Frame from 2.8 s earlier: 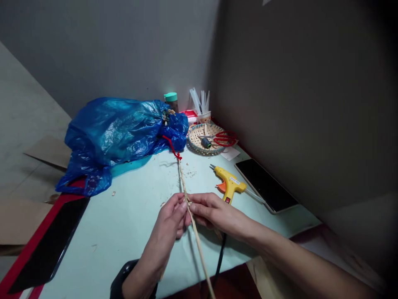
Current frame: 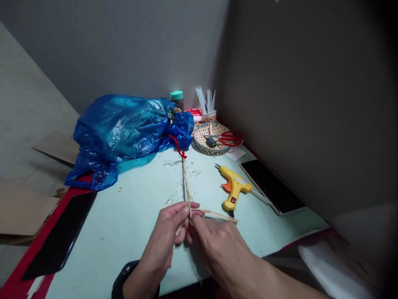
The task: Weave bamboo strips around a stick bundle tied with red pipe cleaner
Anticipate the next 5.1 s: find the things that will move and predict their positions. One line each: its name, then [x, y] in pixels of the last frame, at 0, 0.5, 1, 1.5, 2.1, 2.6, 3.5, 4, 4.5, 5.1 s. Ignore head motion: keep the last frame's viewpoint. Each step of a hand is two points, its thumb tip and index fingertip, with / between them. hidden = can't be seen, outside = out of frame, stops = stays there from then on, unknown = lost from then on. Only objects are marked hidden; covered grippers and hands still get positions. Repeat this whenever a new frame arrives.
braided bamboo strip bundle: [188, 199] [184, 195] [185, 199] [184, 196] [185, 200] [181, 193] [182, 199] [169, 203] [164, 209] [168, 203]
red pipe cleaner: [178, 147] [178, 147] [178, 147] [179, 143] [178, 147] [184, 142] [181, 146] [180, 152] [180, 159] [190, 148]
left hand: [192, 204]/[199, 208] [191, 206]/[191, 219] [189, 203]/[191, 215] [186, 203]/[189, 215] [183, 207]/[184, 221] [183, 203]/[179, 216] [188, 156]/[183, 153] [189, 160]/[184, 156] [178, 159]/[174, 157] [180, 153]/[178, 153]
right hand: [201, 242]/[189, 229] [189, 199]/[188, 197] [190, 155]/[187, 157] [184, 157]/[181, 157] [186, 157]/[184, 157] [188, 155]/[184, 155] [188, 155]/[186, 152] [189, 154]/[186, 150] [187, 158]/[184, 156] [188, 154]/[186, 156]

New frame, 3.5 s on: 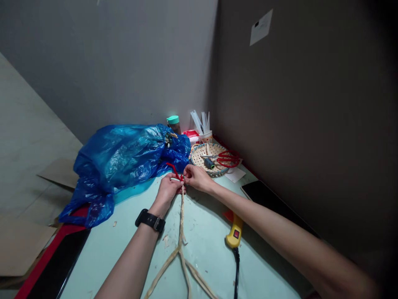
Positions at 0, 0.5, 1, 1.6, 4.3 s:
braided bamboo strip bundle: [182, 233] [166, 239] [161, 249] [166, 238] [180, 235]
red pipe cleaner: [177, 174] [176, 180] [176, 188] [187, 174] [174, 178]
left hand: [186, 182]/[181, 179] [187, 187]/[181, 183] [175, 187]/[171, 184] [178, 179]/[176, 179] [183, 174]/[184, 177]

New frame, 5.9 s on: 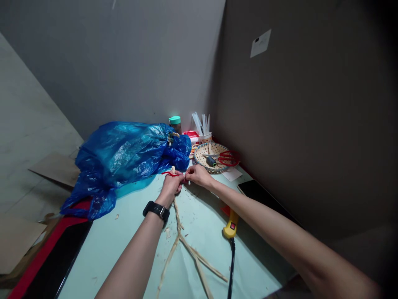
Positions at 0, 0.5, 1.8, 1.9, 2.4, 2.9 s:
braided bamboo strip bundle: [178, 226] [160, 251] [117, 242] [118, 242] [181, 170] [181, 169]
red pipe cleaner: [172, 174] [178, 177] [185, 172] stops
left hand: [185, 173]/[184, 175] [170, 174]/[176, 181] [187, 175]/[187, 172] [186, 173]/[186, 172] [188, 169]/[185, 173] [186, 169]/[184, 172]

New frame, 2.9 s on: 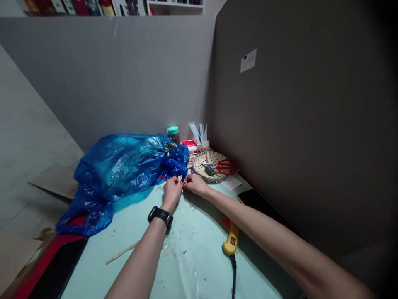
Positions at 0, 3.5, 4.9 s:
braided bamboo strip bundle: [180, 179] hidden [122, 261]

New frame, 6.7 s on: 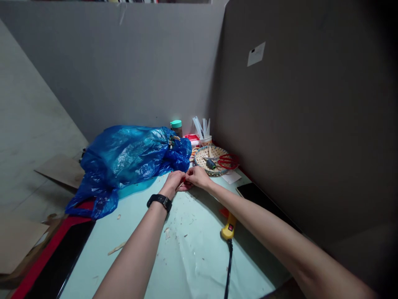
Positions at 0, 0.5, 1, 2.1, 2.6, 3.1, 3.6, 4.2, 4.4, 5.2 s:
braided bamboo strip bundle: [118, 248] [176, 193] [179, 189] [188, 209] [184, 205] [180, 207] [191, 207] [194, 207] [193, 207] [190, 202]
red pipe cleaner: [185, 180] [186, 182] [186, 182] [182, 178] [178, 179] [175, 180] [173, 182] [175, 187] stops
left hand: [189, 172]/[189, 172] [188, 174]/[190, 175] [190, 177]/[186, 178] [187, 181]/[186, 175] [180, 182]/[179, 185] [176, 180]/[177, 188] [171, 181]/[170, 186] [172, 186]/[171, 192] [174, 192]/[175, 198] [179, 192]/[178, 202]
right hand: [186, 178]/[186, 180] [194, 169]/[190, 170] [197, 161]/[193, 162] [190, 180]/[184, 181] [188, 180]/[184, 181] [182, 183]/[181, 184] [186, 182]/[182, 183] [189, 183]/[184, 180] [191, 193]/[195, 194] [199, 175]/[195, 176]

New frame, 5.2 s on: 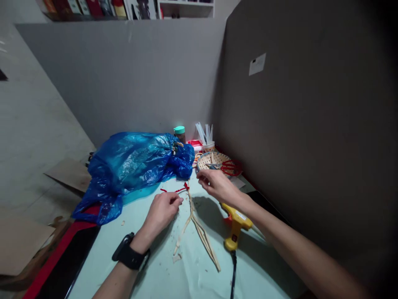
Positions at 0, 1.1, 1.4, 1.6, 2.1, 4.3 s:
left hand: [182, 199]/[180, 208] [159, 150]/[156, 140] [153, 152]/[155, 148] [149, 148]/[153, 149] [157, 154]/[159, 147] [163, 159]/[159, 143]
right hand: [201, 182]/[197, 182] [172, 162]/[161, 161] [178, 150]/[172, 148] [178, 148]/[175, 145] [171, 145]/[172, 147] [160, 146]/[163, 147]

